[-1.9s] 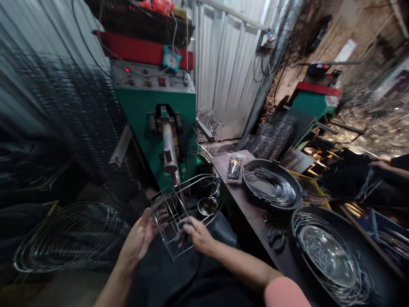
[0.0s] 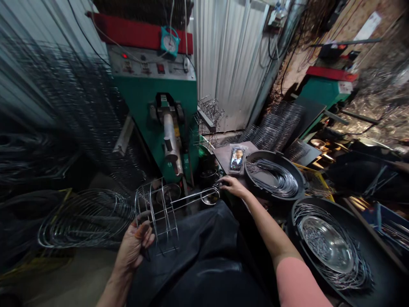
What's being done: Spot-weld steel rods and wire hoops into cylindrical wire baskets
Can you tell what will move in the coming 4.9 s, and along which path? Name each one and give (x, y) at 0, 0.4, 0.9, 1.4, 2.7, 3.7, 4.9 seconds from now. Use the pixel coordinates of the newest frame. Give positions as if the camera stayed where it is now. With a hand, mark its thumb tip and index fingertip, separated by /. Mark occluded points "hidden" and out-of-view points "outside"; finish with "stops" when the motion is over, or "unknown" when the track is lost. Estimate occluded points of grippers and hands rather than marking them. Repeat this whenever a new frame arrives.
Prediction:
wire basket with loop handle: (163, 213) (168, 212) (173, 202) (177, 194) (179, 191) (173, 188) (172, 188)
left hand: (152, 220)/(150, 214) (161, 210)/(158, 206) (165, 193)/(162, 195) (169, 183)/(167, 187) (170, 179)/(167, 184) (166, 175)/(163, 180) (168, 171)/(163, 177)
right hand: (220, 188)/(216, 183) (196, 194)/(194, 192) (193, 182)/(191, 182) (195, 174)/(191, 175) (192, 175)/(195, 175) (188, 170)/(192, 172) (188, 169)/(191, 170)

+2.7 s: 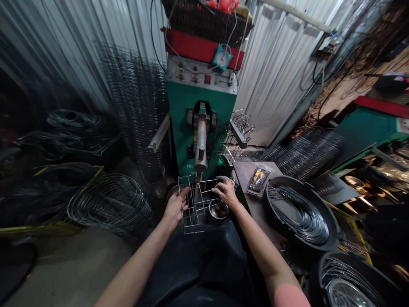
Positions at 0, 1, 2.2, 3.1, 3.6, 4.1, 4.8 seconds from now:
wire basket with loop handle: (196, 203) (191, 198) (189, 197) (173, 227) (191, 282) (181, 272) (186, 293)
left hand: (191, 189)/(185, 192) (188, 183)/(183, 187) (190, 179)/(183, 184) (144, 216)/(147, 213) (170, 228)/(172, 200) (188, 198)/(187, 191) (186, 202)/(188, 198)
right hand: (212, 189)/(214, 189) (209, 182)/(211, 186) (208, 180)/(211, 183) (240, 209)/(236, 204) (198, 208)/(198, 202) (209, 190)/(206, 187) (206, 199)/(203, 199)

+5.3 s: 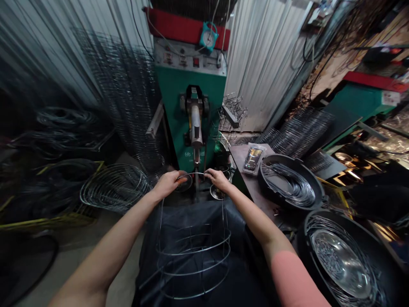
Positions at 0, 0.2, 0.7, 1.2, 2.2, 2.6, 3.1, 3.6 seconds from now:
wire basket with loop handle: (194, 245) (193, 243) (194, 241) (196, 235) (196, 225) (196, 223) (194, 223) (197, 221)
right hand: (204, 174)/(204, 177) (203, 175)/(204, 177) (201, 175)/(200, 175) (205, 171)/(202, 170) (205, 165)/(203, 165) (205, 164)/(205, 166) (205, 164)/(205, 166) (211, 165)/(211, 170)

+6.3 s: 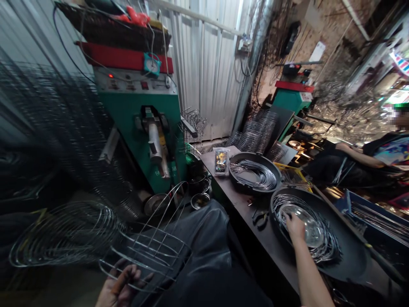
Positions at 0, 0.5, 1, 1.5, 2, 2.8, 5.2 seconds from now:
wire basket with loop handle: (148, 252) (156, 215) (153, 214) (151, 213) (149, 209) (147, 207) (153, 215)
short steel rod piece: hidden (191, 187) (178, 183) (170, 181) (166, 177) hidden hidden
left hand: (134, 266)/(131, 265) (157, 224)/(145, 220) (152, 223)/(143, 220) (146, 218)/(141, 218) (145, 211)/(138, 214) (146, 211)/(138, 213) (147, 221)/(143, 225)
right hand: (285, 214)/(286, 213) (190, 187)/(191, 192) (178, 183)/(180, 189) (171, 180)/(173, 185) (167, 176)/(169, 180) (174, 203)/(172, 204) (296, 219)/(294, 222)

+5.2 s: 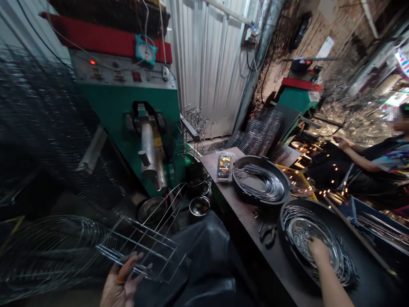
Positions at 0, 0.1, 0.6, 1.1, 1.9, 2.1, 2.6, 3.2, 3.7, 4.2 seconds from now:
wire basket with loop handle: (144, 245) (145, 245) (131, 246) (139, 243) (141, 241) (139, 243) (135, 254) (137, 248) (139, 236) (142, 233)
short steel rod piece: hidden hidden hidden (203, 209) (174, 197) (171, 199) (165, 207) (165, 204) (165, 194) (164, 191)
left hand: (136, 256)/(131, 259) (137, 254)/(133, 257) (129, 264)/(121, 263) (136, 259)/(129, 257) (137, 259)/(133, 253) (137, 261)/(134, 256) (124, 255)/(105, 248) (163, 216)/(161, 209) (163, 205)/(160, 200) (162, 199)/(157, 197)
right hand: (308, 237)/(305, 239) (303, 227)/(301, 230) (214, 232)/(213, 233) (205, 210)/(206, 214) (175, 195)/(177, 203) (172, 198)/(174, 204) (165, 207)/(168, 212) (165, 203)/(169, 209) (165, 193)/(168, 198) (165, 188)/(167, 193)

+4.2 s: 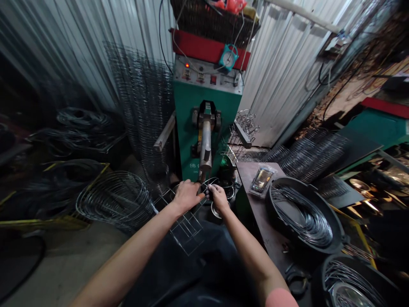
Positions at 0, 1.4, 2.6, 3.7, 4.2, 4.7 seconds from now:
wire basket with loop handle: (181, 217) (175, 214) (172, 220) hidden hidden hidden
left hand: (204, 193)/(199, 190) (199, 190)/(193, 185) (175, 251)/(170, 244) unknown
right hand: (208, 184)/(208, 189) (198, 220)/(196, 223) (192, 236)/(185, 238) unknown

